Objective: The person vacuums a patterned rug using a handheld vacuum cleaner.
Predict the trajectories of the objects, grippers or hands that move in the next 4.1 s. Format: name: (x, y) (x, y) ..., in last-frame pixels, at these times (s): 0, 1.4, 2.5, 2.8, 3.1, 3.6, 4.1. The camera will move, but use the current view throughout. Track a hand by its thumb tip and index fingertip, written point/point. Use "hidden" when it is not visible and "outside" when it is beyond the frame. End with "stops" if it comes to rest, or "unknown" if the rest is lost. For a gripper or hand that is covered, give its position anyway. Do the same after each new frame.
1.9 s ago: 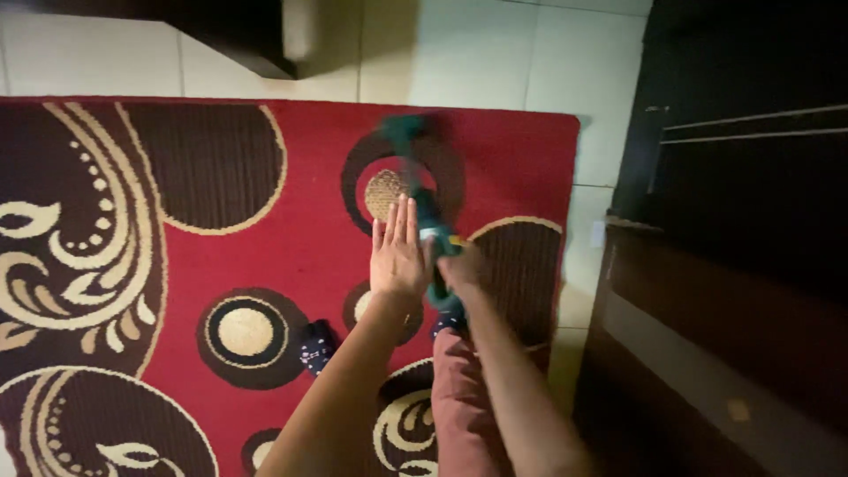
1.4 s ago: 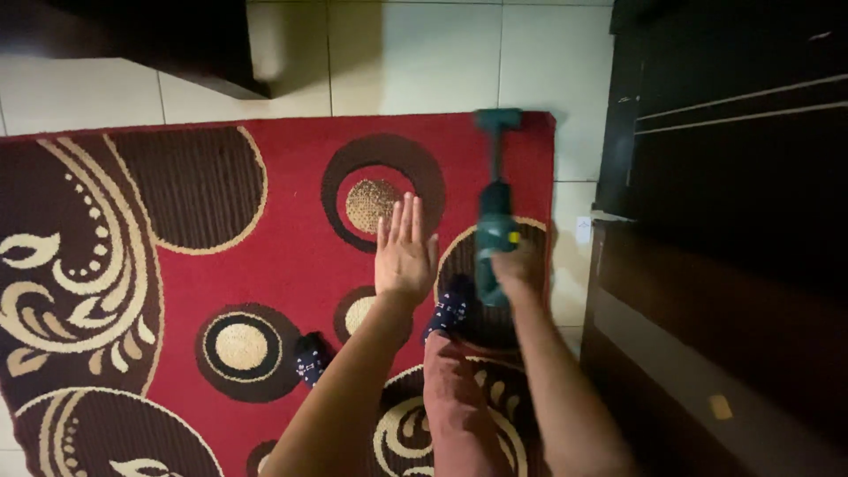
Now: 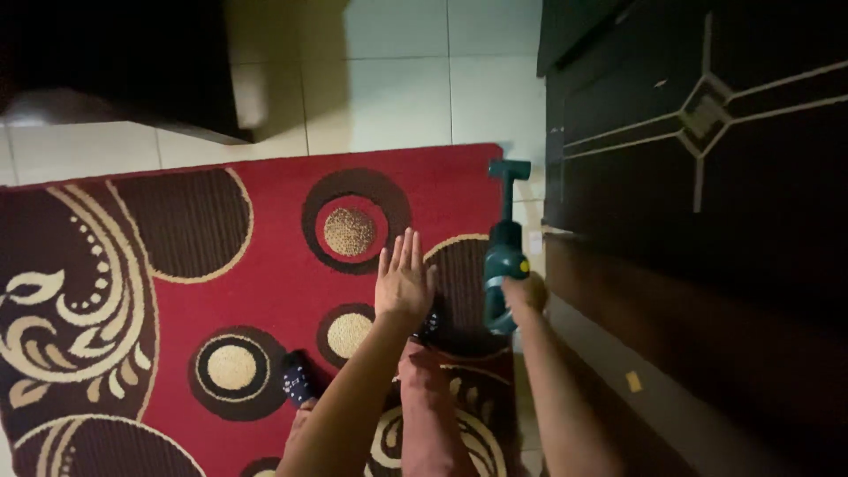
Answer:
teal handheld vacuum cleaner: (505, 248) (153, 461) outside outside outside (50, 198) (36, 210)
left hand: (431, 266)/(412, 232) outside outside outside outside outside outside
right hand: (506, 279)/(517, 282) (203, 475)/(211, 455) outside outside outside (72, 197)/(80, 183) (59, 205)/(67, 197)

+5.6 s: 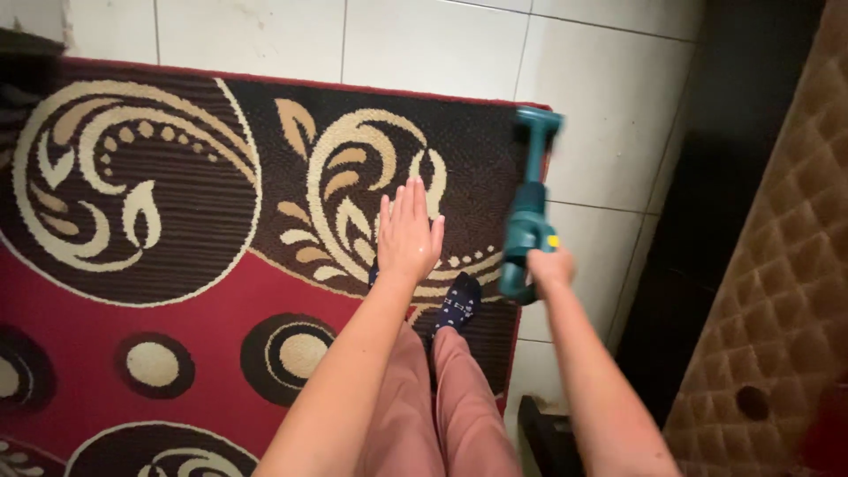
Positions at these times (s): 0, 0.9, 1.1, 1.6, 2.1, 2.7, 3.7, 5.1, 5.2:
teal handheld vacuum cleaner: (527, 212) (422, 197) (433, 198) (357, 191) (343, 187) (318, 188) (373, 187) (225, 178) (220, 175)
left hand: (440, 218)/(415, 178) (389, 212)/(364, 169) (359, 206)/(333, 163) (330, 205)/(303, 165) (305, 204)/(279, 163) (290, 196)/(264, 155) (226, 194)/(197, 153) (130, 202)/(97, 161) (113, 197)/(80, 155)
right hand: (536, 254)/(540, 251) (434, 241)/(438, 238) (450, 242)/(456, 239) (378, 239)/(382, 234) (353, 233)/(366, 229) (319, 229)/(333, 235) (366, 229)/(382, 228) (236, 225)/(247, 223) (230, 224)/(241, 222)

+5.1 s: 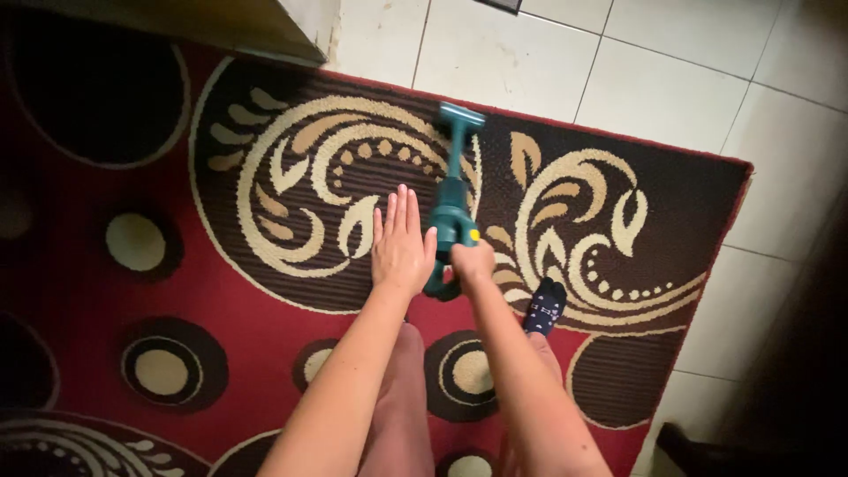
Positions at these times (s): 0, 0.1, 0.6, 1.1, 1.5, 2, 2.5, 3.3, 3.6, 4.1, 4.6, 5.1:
teal handheld vacuum cleaner: (450, 205) (450, 203) (413, 200) (430, 205) (475, 210) (400, 195) (364, 185) (391, 187) (308, 186) (298, 177) (324, 176) (308, 175)
left hand: (432, 230)/(408, 190) (421, 225)/(397, 184) (404, 223)/(380, 183) (396, 218)/(369, 178) (355, 212)/(328, 169) (296, 216)/(267, 174) (286, 206)/(258, 165) (228, 199)/(201, 152) (233, 195)/(207, 151) (208, 191)/(174, 149) (164, 186)/(134, 142) (119, 165)/(93, 125)
right hand: (462, 251)/(462, 248) (460, 250)/(460, 248) (423, 248)/(428, 246) (434, 247)/(450, 243) (470, 248)/(484, 250) (412, 239)/(418, 237) (373, 232)/(385, 229) (383, 228)/(390, 227) (326, 229)/(336, 230) (314, 220)/(323, 217) (323, 214)/(332, 215) (306, 210)/(312, 211)

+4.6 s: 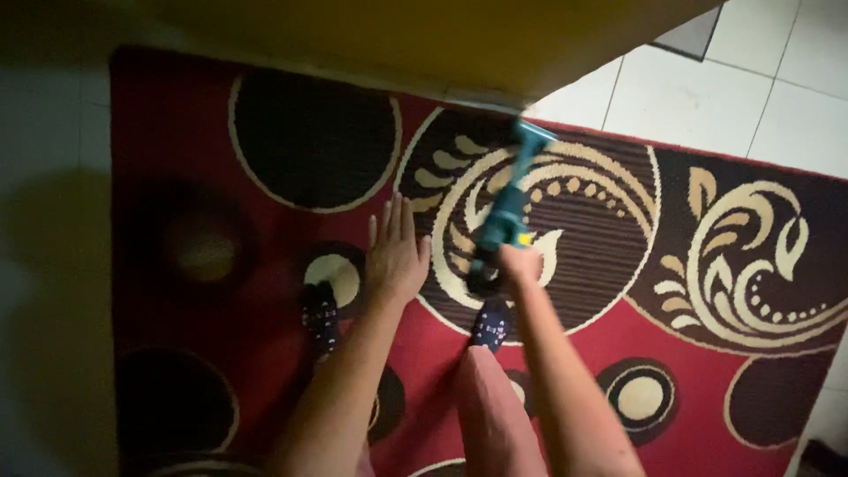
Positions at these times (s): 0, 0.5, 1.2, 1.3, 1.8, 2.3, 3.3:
teal handheld vacuum cleaner: (505, 213) (494, 214) (459, 213) (411, 201) (458, 208) (460, 210) (326, 189)
left hand: (428, 236)/(402, 196) (393, 219)/(368, 182) (359, 213)/(334, 172) (353, 210)/(329, 169) (313, 208)/(290, 165) (328, 209)/(305, 168) (270, 201)/(250, 160)
right hand: (508, 250)/(511, 250) (496, 247)/(496, 247) (449, 248)/(458, 249) (413, 246)/(425, 247) (443, 237)/(453, 238) (448, 245)/(458, 249) (338, 233)/(350, 229)

